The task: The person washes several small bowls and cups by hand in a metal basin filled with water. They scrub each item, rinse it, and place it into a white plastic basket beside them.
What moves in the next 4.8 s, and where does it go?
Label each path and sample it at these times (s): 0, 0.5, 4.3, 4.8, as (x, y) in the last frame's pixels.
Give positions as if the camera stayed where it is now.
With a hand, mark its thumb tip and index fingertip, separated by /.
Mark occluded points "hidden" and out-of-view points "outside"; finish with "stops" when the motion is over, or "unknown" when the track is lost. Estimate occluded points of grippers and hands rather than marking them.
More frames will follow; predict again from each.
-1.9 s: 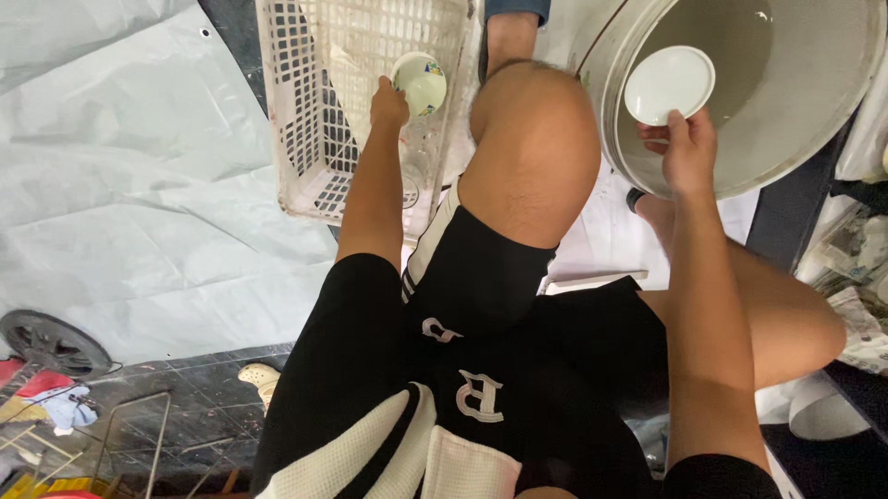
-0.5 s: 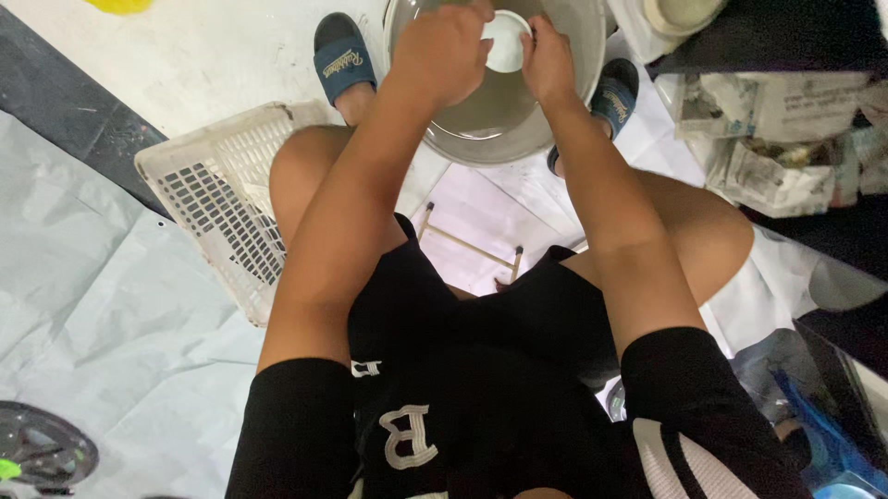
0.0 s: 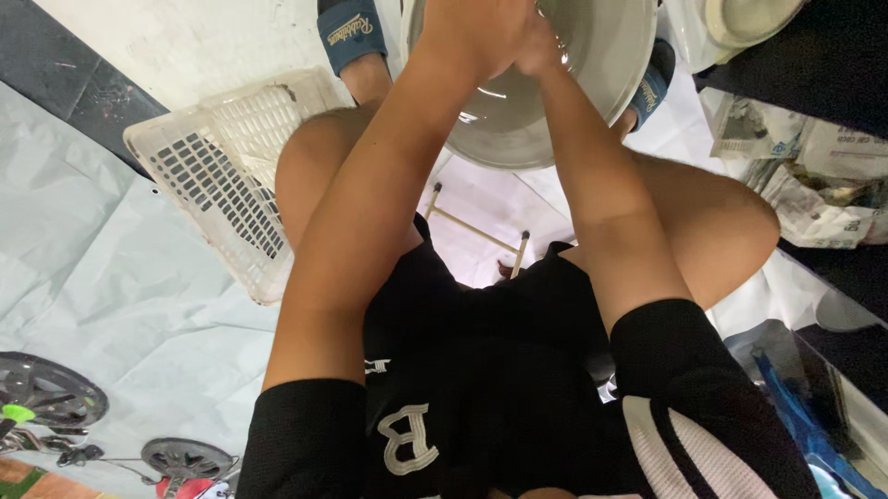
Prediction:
right hand: (497, 28)/(502, 24) (529, 13)/outside (557, 15)/(554, 18) unknown

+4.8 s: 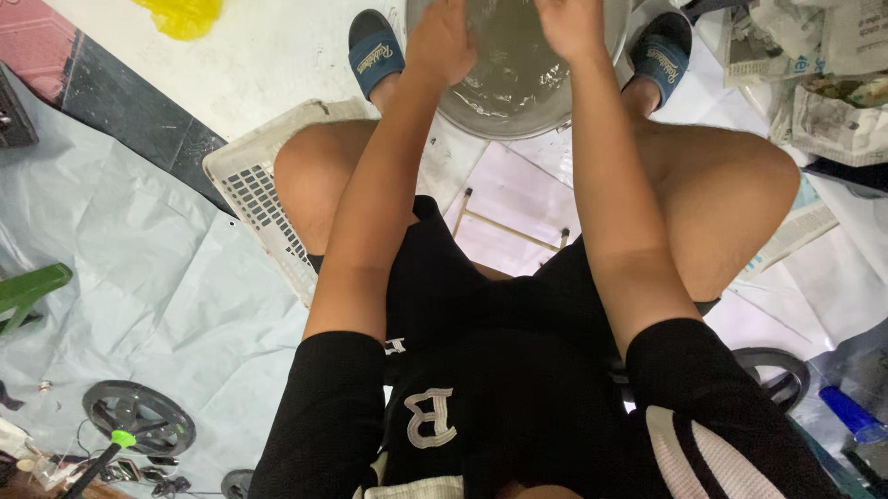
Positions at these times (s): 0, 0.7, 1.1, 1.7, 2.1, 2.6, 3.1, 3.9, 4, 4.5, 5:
small white dish with blue-patterned outside: (506, 26) (500, 24) (491, 43) (504, 15) (508, 20) (510, 21) (503, 24) outside outside (508, 32) (493, 27)
left hand: (470, 30)/outside (471, 41)/(472, 7) (464, 36)/outside (489, 6)/outside (502, 8)/outside (509, 28)/outside (496, 45)/outside (480, 58)/outside (482, 59)/(474, 7) (478, 48)/(482, 23) (479, 30)/outside

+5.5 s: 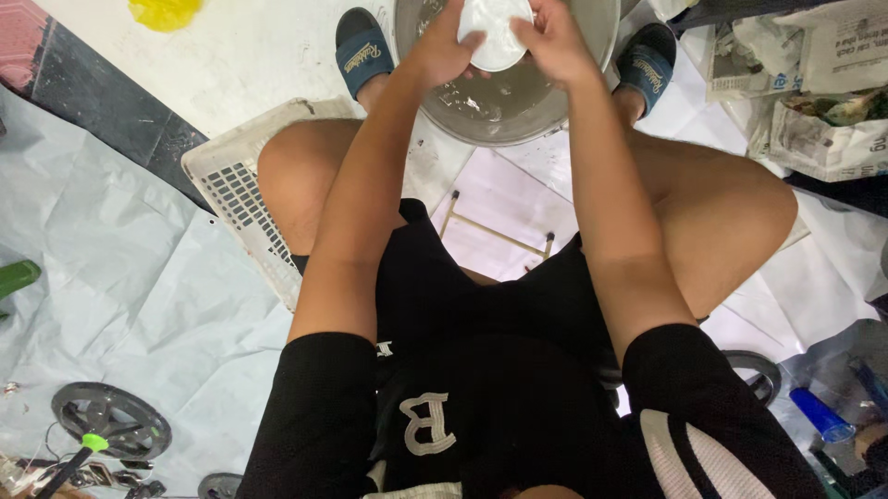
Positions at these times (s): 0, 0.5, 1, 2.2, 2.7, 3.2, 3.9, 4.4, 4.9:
small white dish with blue-patterned outside: (495, 30) (498, 23) (537, 10) hidden (276, 170) (366, 167) (366, 169) hidden hidden
left hand: (484, 33)/outside (477, 24)/outside (468, 32)/(458, 3) unknown
right hand: (511, 21)/(504, 18) (512, 17)/(514, 11) (543, 10)/outside (518, 47)/outside (547, 60)/outside (520, 102)/(523, 35) (543, 97)/(544, 43) (531, 43)/outside outside

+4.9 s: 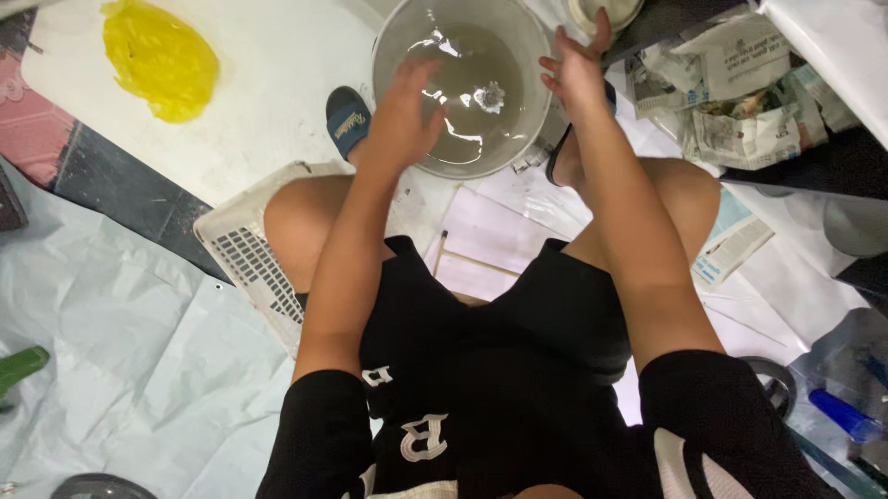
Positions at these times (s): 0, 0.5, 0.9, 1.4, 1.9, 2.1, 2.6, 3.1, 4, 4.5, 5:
cream bowl with thick rim: (606, 10) (605, 6) (549, 23) (439, 55) (460, 66) (430, 58) (437, 79) (448, 85) (457, 77) (453, 63) (469, 45)
left hand: (444, 107)/(438, 55) (460, 102)/(442, 24) (454, 80)/(444, 47) (445, 78)/(420, 37) (435, 82)/(418, 59) (420, 84)/(417, 53) (423, 78)/(417, 72) (447, 82)/(428, 66) (446, 70)/(430, 50) (451, 102)/(420, 55) (448, 112)/(436, 75)
right hand: (563, 30)/(606, 13) (566, 29)/outside (567, 20)/(579, 24) (472, 53)/(477, 30) (480, 65)/(497, 62) (474, 80)/(483, 66) (466, 81)/(467, 79) (462, 79)/(464, 73) (472, 56)/(469, 52) (469, 52)/(469, 37) (498, 40)/(500, 38)

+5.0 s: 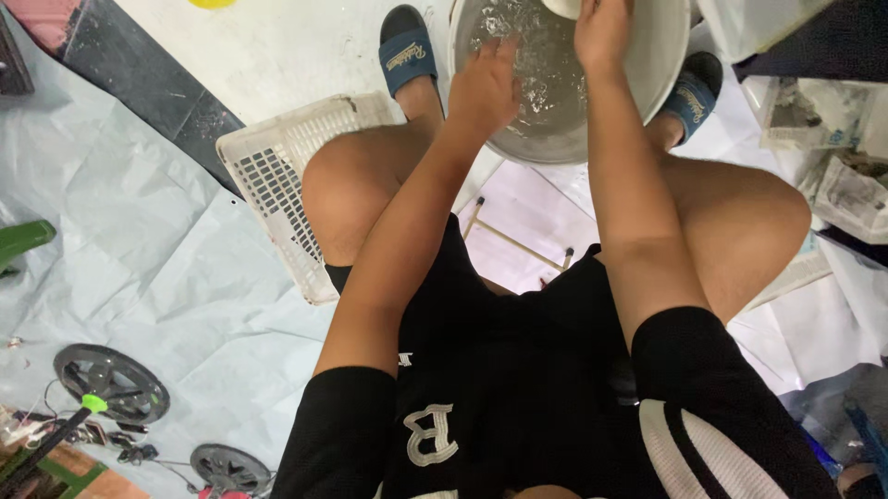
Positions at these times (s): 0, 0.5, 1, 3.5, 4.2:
cream bowl with thick rim: (563, 6) (534, 53) (530, 43) hidden (534, 43)
left hand: (514, 82)/(512, 35) (504, 74)/(508, 34) (509, 42)/(484, 20) (515, 73)/(518, 48) (504, 57)/(491, 7)
right hand: outside (547, 48)/(548, 34) (552, 32)/(551, 25) unknown

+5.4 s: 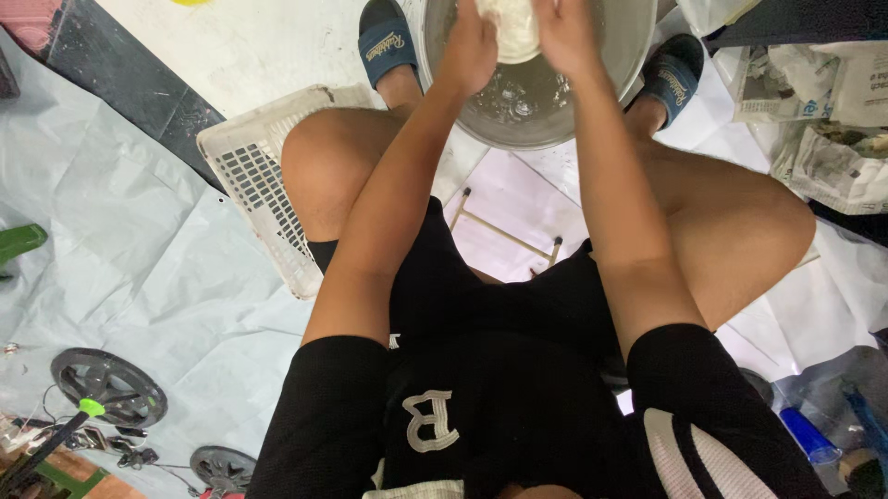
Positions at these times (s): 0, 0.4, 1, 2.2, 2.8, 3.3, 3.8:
cream bowl with thick rim: (512, 24) (525, 24) (538, 25) (525, 24) (534, 9) outside (520, 17)
left hand: (492, 19)/outside (500, 70)/(499, 24) (506, 76)/(509, 43) (511, 9)/outside (522, 9)/outside (502, 47)/outside (507, 38)/outside

